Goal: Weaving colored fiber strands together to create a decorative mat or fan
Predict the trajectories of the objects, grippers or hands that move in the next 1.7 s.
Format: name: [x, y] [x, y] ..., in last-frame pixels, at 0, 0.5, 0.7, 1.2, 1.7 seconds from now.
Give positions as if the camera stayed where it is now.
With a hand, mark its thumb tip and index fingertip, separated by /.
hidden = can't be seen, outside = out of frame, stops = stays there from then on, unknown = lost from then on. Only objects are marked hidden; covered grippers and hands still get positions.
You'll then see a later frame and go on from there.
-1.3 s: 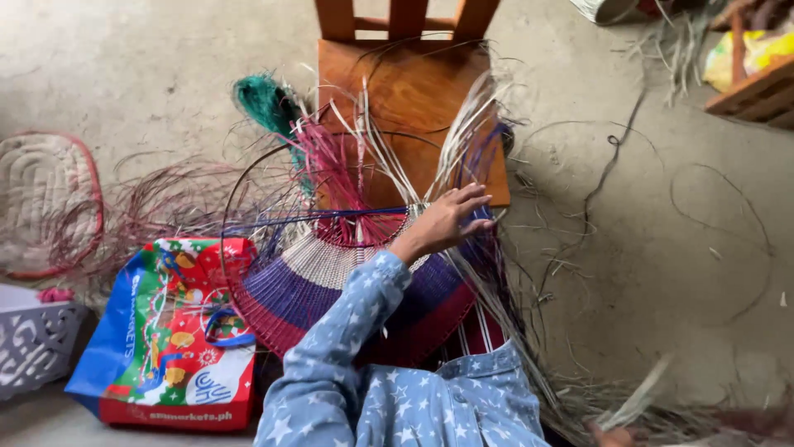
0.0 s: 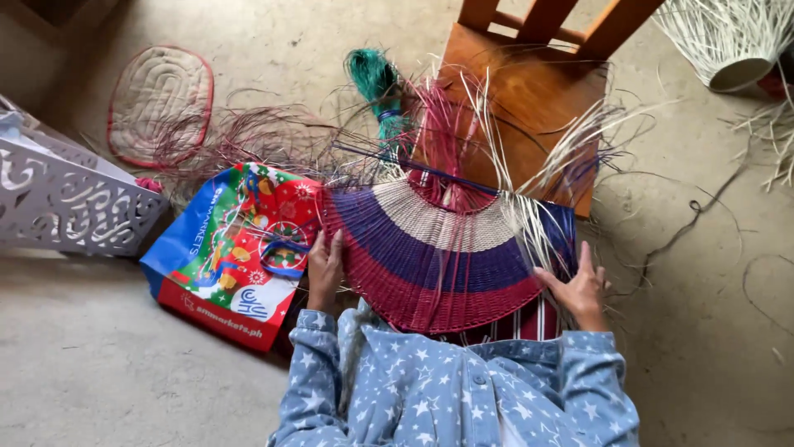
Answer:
semicircular woven fan with red, purple and white bands: [444, 255] [447, 236] [449, 169] [437, 252] [454, 248]
bunch of white fiber strands: [531, 226] [540, 225] [569, 168] [543, 238] [532, 252]
left hand: [345, 234]/[344, 227] [362, 220]/[360, 214] [338, 146]/[333, 157] [341, 245]/[349, 242] [446, 199]/[425, 165]
right hand: [534, 268]/[586, 240] [556, 271]/[583, 249] [611, 232]/[633, 203] [575, 310]/[579, 285] [530, 344]/[543, 346]

